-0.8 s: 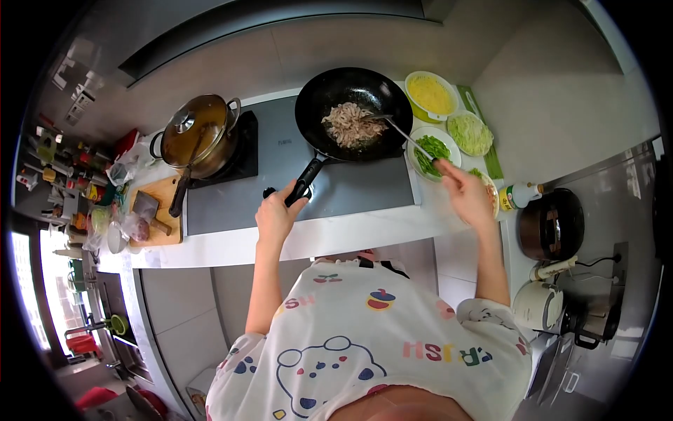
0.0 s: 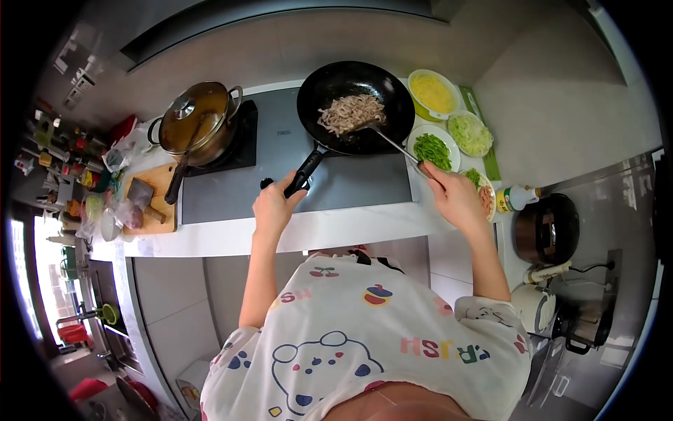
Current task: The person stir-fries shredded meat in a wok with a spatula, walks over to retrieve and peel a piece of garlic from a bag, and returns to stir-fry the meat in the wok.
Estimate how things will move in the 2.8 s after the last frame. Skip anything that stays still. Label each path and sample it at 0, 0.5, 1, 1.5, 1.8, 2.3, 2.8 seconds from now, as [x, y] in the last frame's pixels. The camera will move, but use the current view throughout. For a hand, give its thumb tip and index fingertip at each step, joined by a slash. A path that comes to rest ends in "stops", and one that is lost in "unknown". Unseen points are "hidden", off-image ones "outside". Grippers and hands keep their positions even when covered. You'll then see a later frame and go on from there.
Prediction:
metal spatula with wooden handle: [399, 146] [388, 133] [397, 141] [381, 137] [376, 145] stops
left hand: [303, 194]/[292, 173] [302, 194]/[292, 174] [302, 195]/[292, 174] [301, 194]/[292, 173] [302, 196]/[293, 175] [320, 174]/[313, 158] [288, 249]/[282, 252]
right hand: [433, 182]/[426, 165] [420, 171]/[414, 152] [425, 178]/[419, 159] [396, 178]/[401, 159] [396, 187]/[404, 173] [433, 191]/[433, 183] [382, 188]/[388, 200]

